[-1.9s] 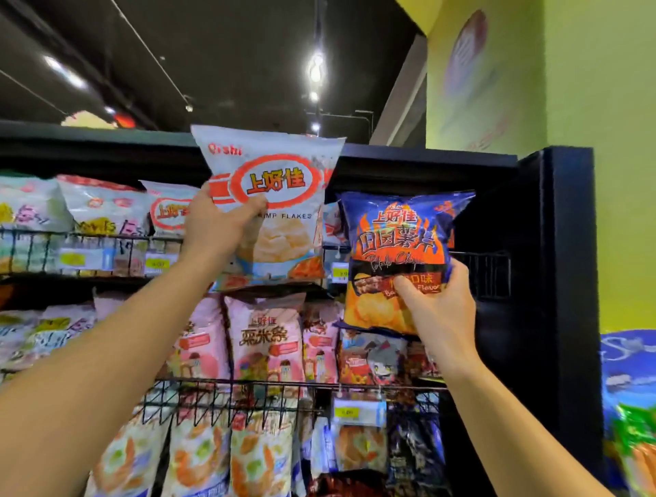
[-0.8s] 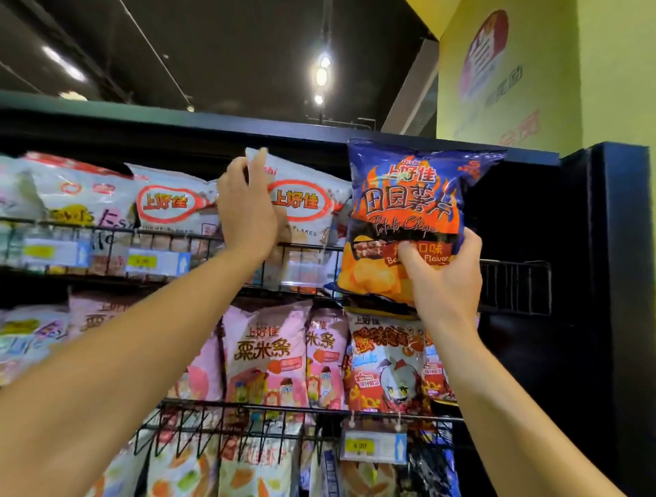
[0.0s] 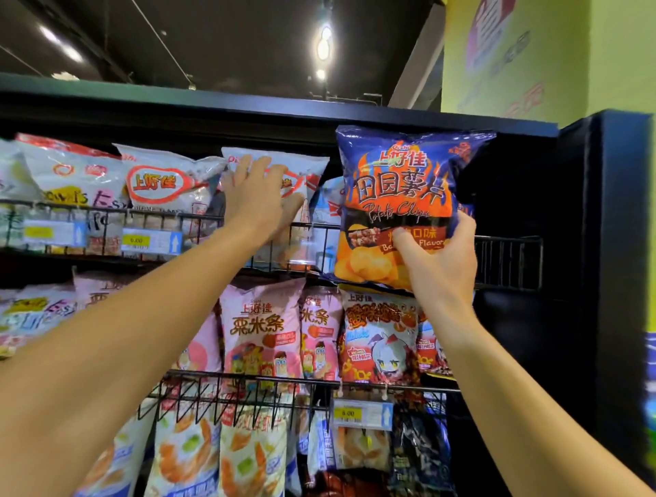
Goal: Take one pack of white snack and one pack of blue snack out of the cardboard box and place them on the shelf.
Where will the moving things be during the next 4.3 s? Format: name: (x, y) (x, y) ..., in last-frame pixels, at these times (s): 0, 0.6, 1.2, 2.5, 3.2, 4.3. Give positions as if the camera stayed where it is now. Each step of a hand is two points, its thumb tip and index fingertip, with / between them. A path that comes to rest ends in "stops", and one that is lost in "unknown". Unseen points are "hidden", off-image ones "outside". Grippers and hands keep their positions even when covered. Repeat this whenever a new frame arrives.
blue potato chips bag: (400, 208) (419, 149) (396, 178) (371, 215) (398, 209) hidden
left hand: (303, 191)/(284, 168) (372, 207)/(351, 137) (327, 251)/(323, 210) (319, 227)/(309, 188) (376, 290)/(360, 236) unknown
right hand: (399, 229)/(432, 215) (415, 176)/(464, 149) (400, 181)/(427, 162) (357, 211)/(360, 177) (424, 320)/(428, 258) unknown

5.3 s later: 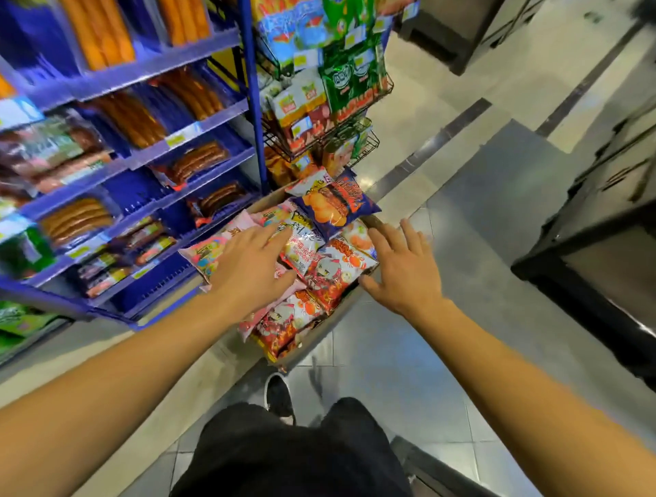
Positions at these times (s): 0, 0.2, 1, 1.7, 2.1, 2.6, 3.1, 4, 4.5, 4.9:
blue potato chips bag: (336, 203) (336, 203) (336, 203) (364, 209) (356, 216) (348, 212) (269, 240) hidden hidden hidden
white Powers for Life snack bag: (299, 238) (299, 238) (299, 238) (299, 238) (307, 233) (277, 223) (157, 300) hidden hidden hidden
left hand: (293, 273)/(286, 230) (310, 246)/(299, 214) (334, 213)/(319, 186) (335, 218)/(317, 206) (305, 235)/(284, 218) (276, 234)/(262, 229) (162, 319)/(141, 321) unknown
right hand: (360, 276)/(373, 228) (360, 255)/(369, 213) (356, 220)/(357, 200) (363, 205)/(376, 200) (352, 212)/(366, 204) (344, 214)/(360, 195) (264, 253)/(279, 216) unknown

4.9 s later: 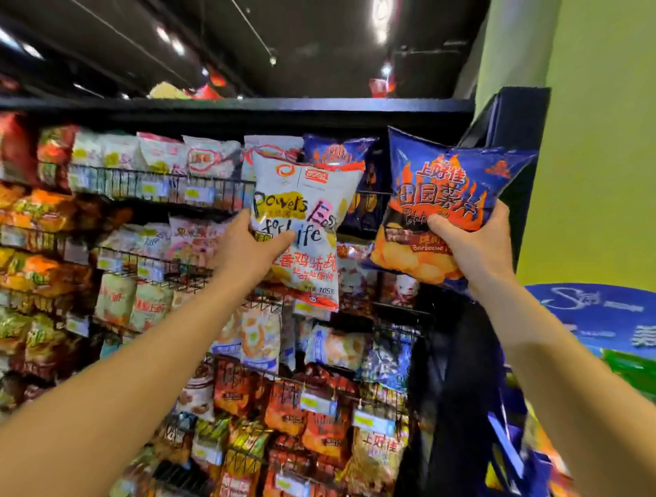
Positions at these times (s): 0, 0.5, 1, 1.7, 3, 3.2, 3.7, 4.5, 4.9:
blue potato chips bag: (439, 208) (417, 148) (420, 126) (407, 174) (376, 180) (376, 180) (376, 180) hidden hidden
white Powers for Life snack bag: (301, 227) (312, 182) (318, 168) (324, 167) (308, 198) (305, 237) (244, 373) outside outside
left hand: (293, 229)/(274, 220) (308, 184)/(290, 178) (315, 168)/(303, 165) (319, 168)/(305, 162) (315, 213)/(299, 198) (317, 255)/(299, 232) (241, 384)/(230, 353) outside outside
right hand: (429, 214)/(478, 195) (401, 155)/(447, 134) (410, 144)/(448, 116) (404, 179)/(432, 170) (332, 192)/(356, 179) (320, 232)/(353, 217) (265, 347)/(282, 335) (10, 324)/(72, 310) (40, 276)/(79, 267)

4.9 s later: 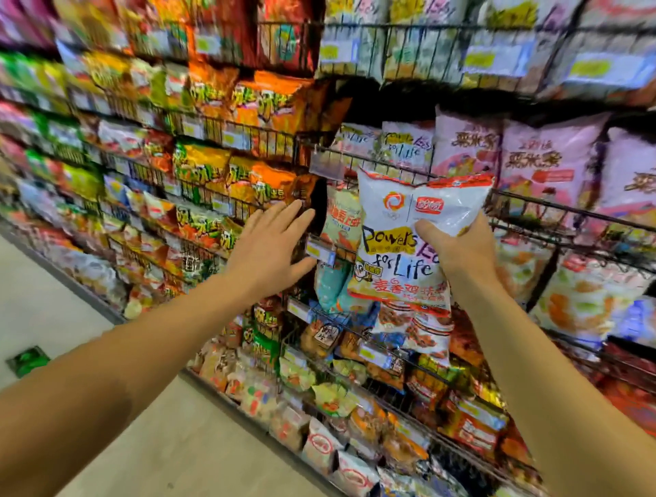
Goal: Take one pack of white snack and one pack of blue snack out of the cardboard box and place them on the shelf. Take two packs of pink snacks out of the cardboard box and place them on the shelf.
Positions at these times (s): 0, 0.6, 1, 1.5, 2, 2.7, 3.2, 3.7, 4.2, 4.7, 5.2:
white Powers for Life snack bag: (410, 241) (352, 100) (319, 86) (306, 119) (304, 116) (299, 119) (310, 130) hidden hidden hidden hidden
left hand: (317, 253)/(310, 203) (307, 168)/(303, 135) (305, 151)/(307, 134) (299, 157)/(301, 136) (299, 155)/(301, 136) (298, 154)/(301, 134) (374, 247)/(380, 211) outside unknown
right hand: (414, 217)/(441, 202) (366, 95)/(392, 78) (343, 87)/(367, 68) (335, 120)/(358, 111) (336, 128)/(363, 114) (329, 138)/(358, 126) (389, 275)/(428, 242) outside unknown

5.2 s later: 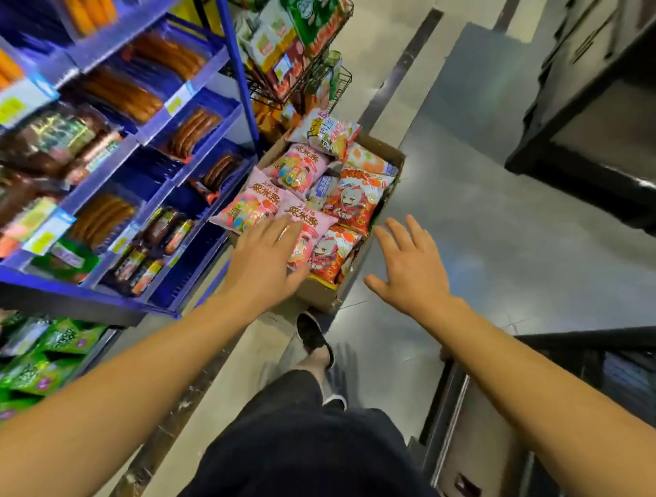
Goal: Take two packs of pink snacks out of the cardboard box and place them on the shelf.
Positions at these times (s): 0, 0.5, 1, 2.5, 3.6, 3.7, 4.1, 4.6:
pink corn sticks bag: (249, 205) (249, 205) (249, 205) (262, 201) (172, 428) outside outside hidden
pink corn sticks bag: (302, 227) (302, 227) (302, 227) (313, 197) (247, 281) (218, 320) outside hidden
left hand: (308, 263)/(293, 229) (328, 178)/(314, 154) (331, 180)/(312, 169) (269, 199)/(246, 191) (176, 438)/(141, 465) outside outside unknown
right hand: (363, 273)/(378, 220) (373, 186)/(386, 149) (365, 188)/(364, 165) (305, 192)/(323, 186) (252, 301)/(241, 255) (229, 347)/(216, 299) outside unknown

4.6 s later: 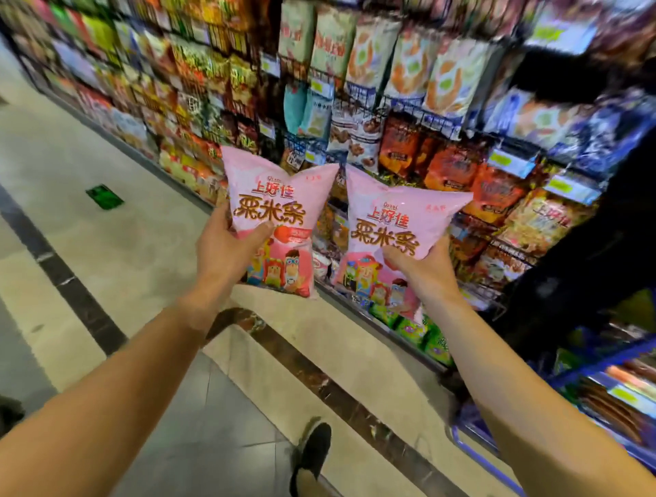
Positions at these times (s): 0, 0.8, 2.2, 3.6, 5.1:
pink corn sticks bag: (275, 220) outside outside outside outside
pink corn sticks bag: (393, 241) outside outside outside outside
left hand: (273, 222)/(248, 207) outside outside outside (372, 81)/(383, 37)
right hand: (381, 244)/(419, 221) outside outside outside (396, 107)/(429, 55)

